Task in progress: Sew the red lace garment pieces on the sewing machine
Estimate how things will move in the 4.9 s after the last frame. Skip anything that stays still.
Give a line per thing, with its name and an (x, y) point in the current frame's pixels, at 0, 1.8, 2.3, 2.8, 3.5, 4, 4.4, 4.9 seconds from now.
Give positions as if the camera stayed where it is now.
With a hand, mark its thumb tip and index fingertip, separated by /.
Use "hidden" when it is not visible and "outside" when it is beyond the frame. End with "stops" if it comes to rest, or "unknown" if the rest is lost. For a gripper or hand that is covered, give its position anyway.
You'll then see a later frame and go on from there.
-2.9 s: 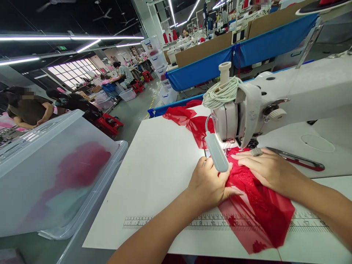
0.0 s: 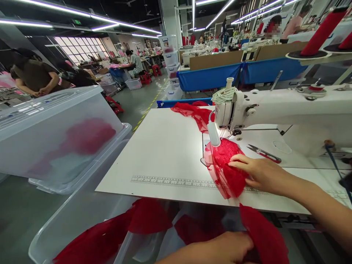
red lace garment piece: (227, 167) (229, 149) (234, 148) (234, 153) (227, 163) stops
red lace garment piece: (264, 236) (232, 195) stops
left hand: outside (219, 145)/(216, 146) (221, 155)/(214, 147) (216, 154)/(211, 155) (220, 154)/(217, 158) (213, 156)/(219, 155) (213, 155)/(219, 154) (214, 153)/(219, 151)
right hand: (251, 176)/(229, 168) (237, 151)/(229, 150) unknown

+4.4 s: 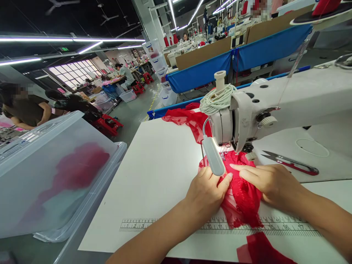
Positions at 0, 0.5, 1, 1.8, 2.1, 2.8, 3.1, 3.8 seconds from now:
left hand: (221, 180)/(229, 174) (221, 176)/(228, 170) (222, 177)/(227, 173) (221, 180)/(229, 174) (220, 178)/(228, 172) (222, 180)/(226, 176) (219, 179)/(223, 183) (219, 186)/(227, 176)
right hand: (254, 180)/(237, 179) (254, 176)/(238, 175) (252, 174)/(235, 172) (251, 175)/(246, 181) unknown

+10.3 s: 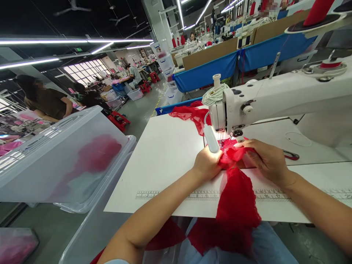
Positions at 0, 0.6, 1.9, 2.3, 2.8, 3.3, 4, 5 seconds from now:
left hand: (224, 160)/(216, 163) (220, 152)/(213, 154) (216, 153)/(217, 157) (218, 160)/(220, 163) (235, 179)/(226, 159) (236, 183)/(225, 158) (233, 182)/(223, 154) (224, 168)/(220, 164)

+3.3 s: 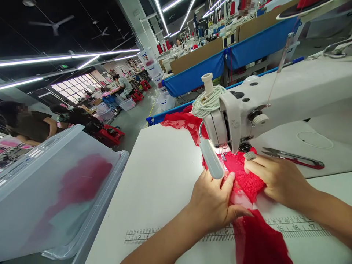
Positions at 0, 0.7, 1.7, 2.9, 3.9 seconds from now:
red lace garment piece: (241, 177) (240, 175) (239, 172) (238, 168) (236, 168)
left hand: (256, 221)/(232, 174) (251, 216)/(229, 169) (234, 191)/(227, 184) (229, 183)/(230, 189) (272, 231)/(234, 185)
right hand: (261, 171)/(259, 181) (268, 175)/(252, 175) (260, 178)/(239, 168) (264, 179)/(245, 180) (265, 175)/(249, 178)

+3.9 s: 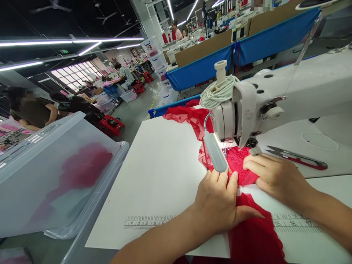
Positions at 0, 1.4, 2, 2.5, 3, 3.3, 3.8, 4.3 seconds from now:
red lace garment piece: (238, 164) (235, 161) (234, 158) (232, 155) (231, 155) (230, 154) (229, 153) (228, 152)
red lace garment piece: (254, 232) (252, 229) (248, 226) (247, 221) (246, 222) (245, 219) (245, 221) (243, 218)
left hand: (270, 225)/(234, 180) (270, 226)/(233, 170) (260, 209)/(229, 164) (260, 211)/(231, 170) (260, 215)/(232, 171) (257, 207)/(230, 167) (262, 213)/(234, 166) (259, 204)/(232, 165)
right hand: (266, 172)/(249, 174) (259, 165)/(243, 165) (256, 160)/(241, 160) (249, 170)/(234, 169) (251, 168)/(236, 171) (248, 166)/(235, 169) (251, 166)/(234, 168) (251, 166)/(232, 162)

